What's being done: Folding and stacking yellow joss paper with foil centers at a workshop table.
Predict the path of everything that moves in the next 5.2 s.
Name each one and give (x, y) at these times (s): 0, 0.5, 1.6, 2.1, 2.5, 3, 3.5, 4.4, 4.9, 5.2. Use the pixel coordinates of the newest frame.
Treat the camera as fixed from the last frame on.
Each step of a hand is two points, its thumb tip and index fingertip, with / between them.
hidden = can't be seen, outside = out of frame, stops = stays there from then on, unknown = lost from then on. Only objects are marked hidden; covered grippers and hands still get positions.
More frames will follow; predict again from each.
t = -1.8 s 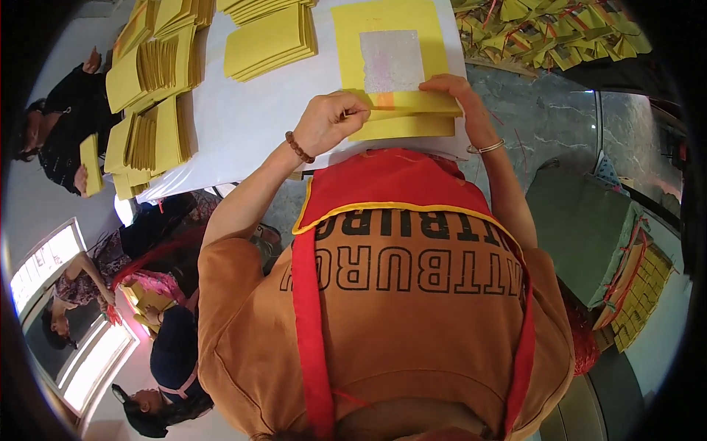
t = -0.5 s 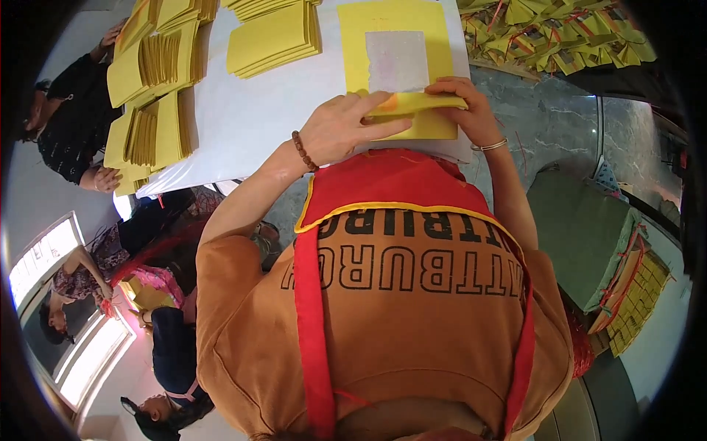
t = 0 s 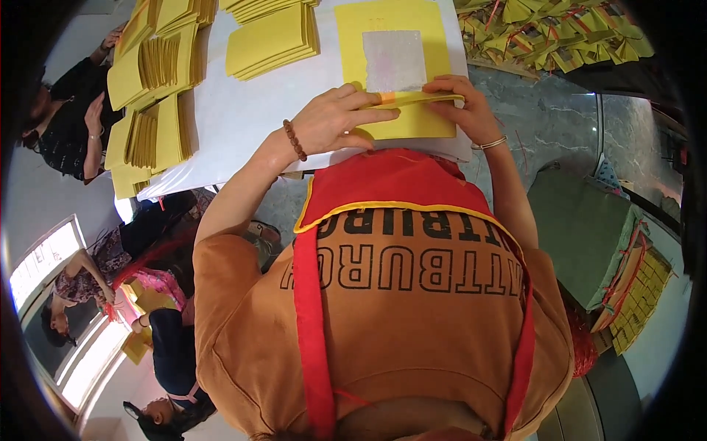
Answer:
yellow joss paper bunch with silver foil center: (394, 63) (395, 62) (396, 71) (406, 87) (398, 66) (397, 67) (406, 63) (399, 70) (403, 82) (404, 78)
left hand: (365, 147)/(397, 112) (367, 130)/(390, 113) (350, 111)/(368, 93) (360, 98)/(356, 97) (354, 76)/(344, 93) (355, 72)/(345, 84) (389, 72)/(382, 49) (387, 75)/(386, 51) (400, 119)/(396, 64) (401, 113)/(403, 68)
right hand: (433, 106)/(428, 88) (434, 106)/(429, 88) (442, 104)/(437, 90) (442, 124)/(441, 117) (441, 93)/(449, 71) (437, 91)/(445, 70) (436, 91)/(445, 72) (395, 97)/(400, 59) (411, 101)/(418, 60) (415, 94)/(418, 57)

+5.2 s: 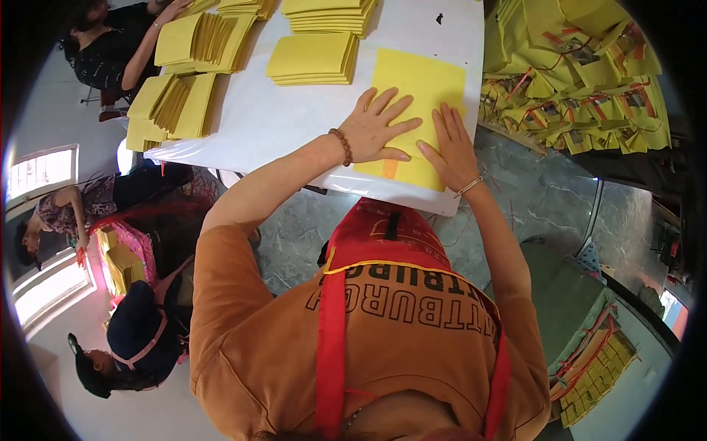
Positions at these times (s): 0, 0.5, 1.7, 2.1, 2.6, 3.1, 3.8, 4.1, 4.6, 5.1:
yellow joss paper bunch with silver foil center: (415, 128) (415, 122) (319, 55) (316, 53) stops
yellow joss paper bunch with orange stripe: hidden hidden (412, 117) (412, 117) (410, 115) (413, 113) (413, 112) (413, 111) (414, 118) (406, 148)
left hand: (404, 157)/(418, 118) (392, 125)/(414, 104) (319, 76)/(325, 55) (328, 69)/(337, 53) (369, 169)/(380, 155) (372, 148)/(371, 145) (372, 139)/(371, 144) (373, 138)/(370, 143) (370, 136)/(377, 123) (350, 163)/(368, 157)
right hand: (421, 144)/(435, 111) (497, 131)/(487, 111) (434, 141)/(437, 120) (427, 148)/(430, 132) (432, 145)/(429, 137) (461, 137)/(433, 137) (464, 140)/(434, 136) (464, 141)/(435, 134) (440, 148)/(443, 127) (435, 193)/(430, 179)

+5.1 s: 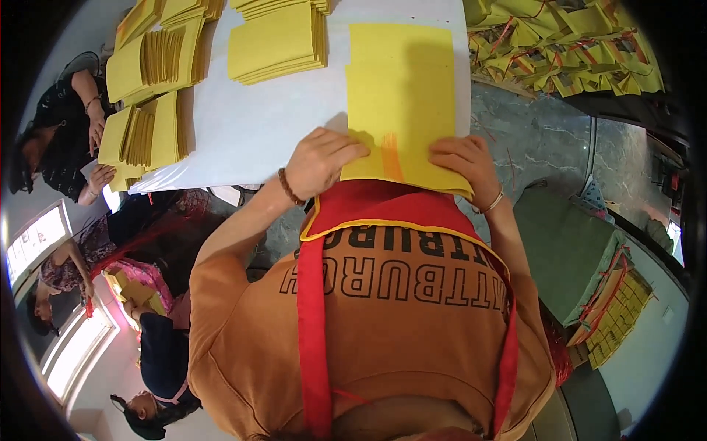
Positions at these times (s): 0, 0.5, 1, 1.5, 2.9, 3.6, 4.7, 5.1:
yellow joss paper bunch with orange stripe: (402, 128) (401, 107) (400, 104) (402, 102) (400, 97) (400, 100) (277, 37) (278, 41)
left hand: (346, 156)/(364, 147) (357, 107)/(360, 110) (359, 99)/(362, 108) (379, 103)/(371, 81) (398, 129)/(398, 91) (406, 140)/(404, 90) (261, 54)/(276, 31) (278, 64)/(280, 40)
right hand: (442, 170)/(434, 158) (436, 126)/(444, 103) (432, 120)/(442, 97) (433, 120)/(443, 96) (401, 128)/(403, 95) (407, 120)/(413, 81) (465, 105)/(455, 86) (454, 104)/(446, 91)

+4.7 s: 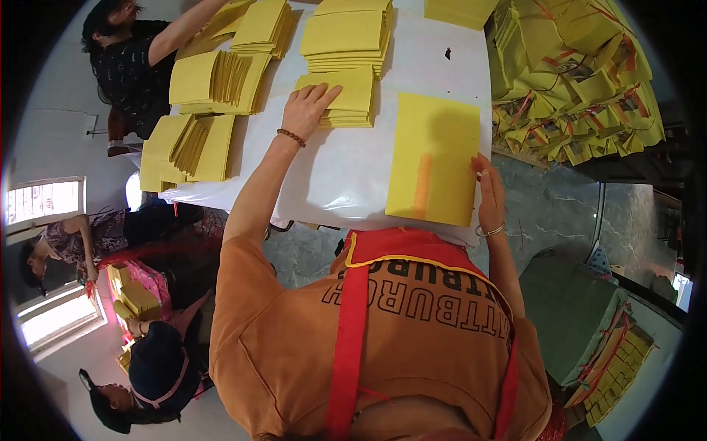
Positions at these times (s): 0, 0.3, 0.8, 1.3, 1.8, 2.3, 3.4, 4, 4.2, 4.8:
left hand: (319, 103)/(337, 85) (332, 115)/(337, 94) (336, 127)/(349, 100) (323, 121)/(350, 96) (399, 215)/(419, 188) (404, 203)/(403, 197) (400, 176)/(401, 182) (397, 157)/(401, 166) (393, 157)/(396, 165) (389, 170)/(393, 178)
right hand: (485, 174)/(478, 157) (476, 173)/(471, 160) (461, 184)/(466, 164) (451, 191)/(458, 171) (449, 191)/(453, 176) (455, 190)/(454, 185) (486, 179)/(466, 165) (456, 187)/(471, 153) stops

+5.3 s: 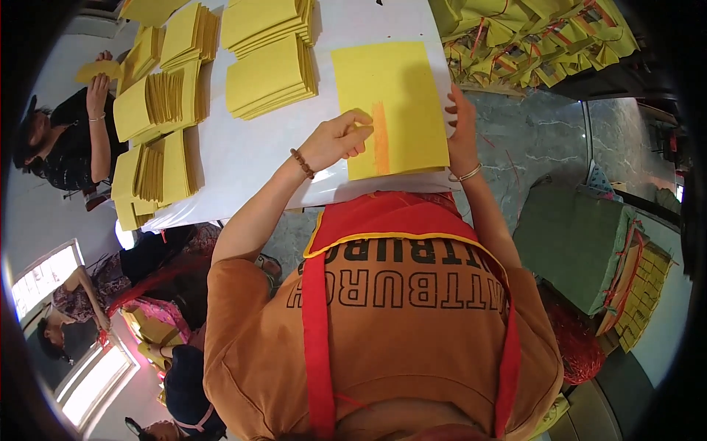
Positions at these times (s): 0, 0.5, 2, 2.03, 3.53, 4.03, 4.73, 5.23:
yellow joss paper sheets with orange stripe: (390, 109) (366, 98) (369, 108) (370, 108) (370, 107) (370, 106) (373, 106) (376, 106)
left hand: (366, 133)/(367, 131) (349, 92)/(362, 96) (349, 97)/(359, 102) (349, 97)/(359, 102) (350, 95)/(355, 99) (347, 94)/(353, 96) (348, 94)/(355, 96) (351, 94)/(360, 96)
right hand: (430, 119)/(451, 87) (375, 150)/(380, 120) (435, 105)/(430, 92) (433, 107)/(430, 91) (412, 113)/(407, 103) (430, 97)/(411, 105) (426, 104)/(412, 110) (449, 91)/(423, 80)

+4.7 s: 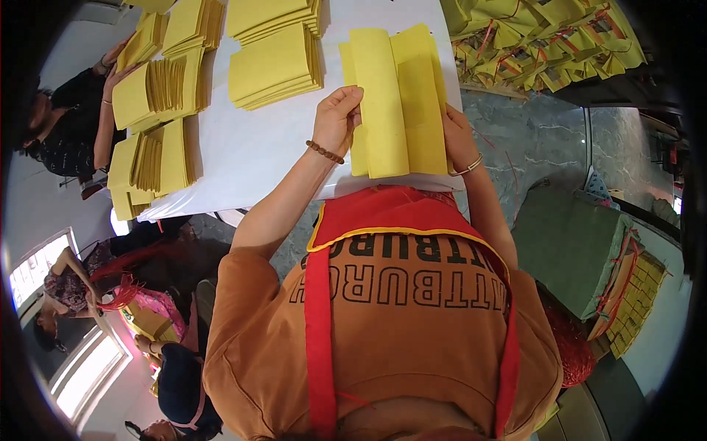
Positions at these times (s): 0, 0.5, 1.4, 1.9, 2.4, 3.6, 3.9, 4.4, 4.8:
yellow joss paper sheets with orange stripe: (380, 103) (384, 102) (398, 104) (395, 105) (395, 106) (381, 87) (381, 87) (395, 102) (381, 82)
left hand: (356, 89)/(362, 91) (359, 89)/(367, 91) (364, 82)/(382, 84) (390, 152)/(395, 123) (380, 170)/(389, 148) (334, 110)/(346, 111) (339, 115)/(350, 117) (380, 152)/(381, 138) (390, 94)/(390, 91)
right hand: (434, 103)/(419, 108) (459, 92)/(432, 79) (461, 92)/(448, 80) (429, 109)/(428, 83) (429, 106)/(427, 83) (446, 86)/(426, 82) (444, 81)/(423, 77) (429, 98)/(418, 83) (375, 127)/(394, 82)

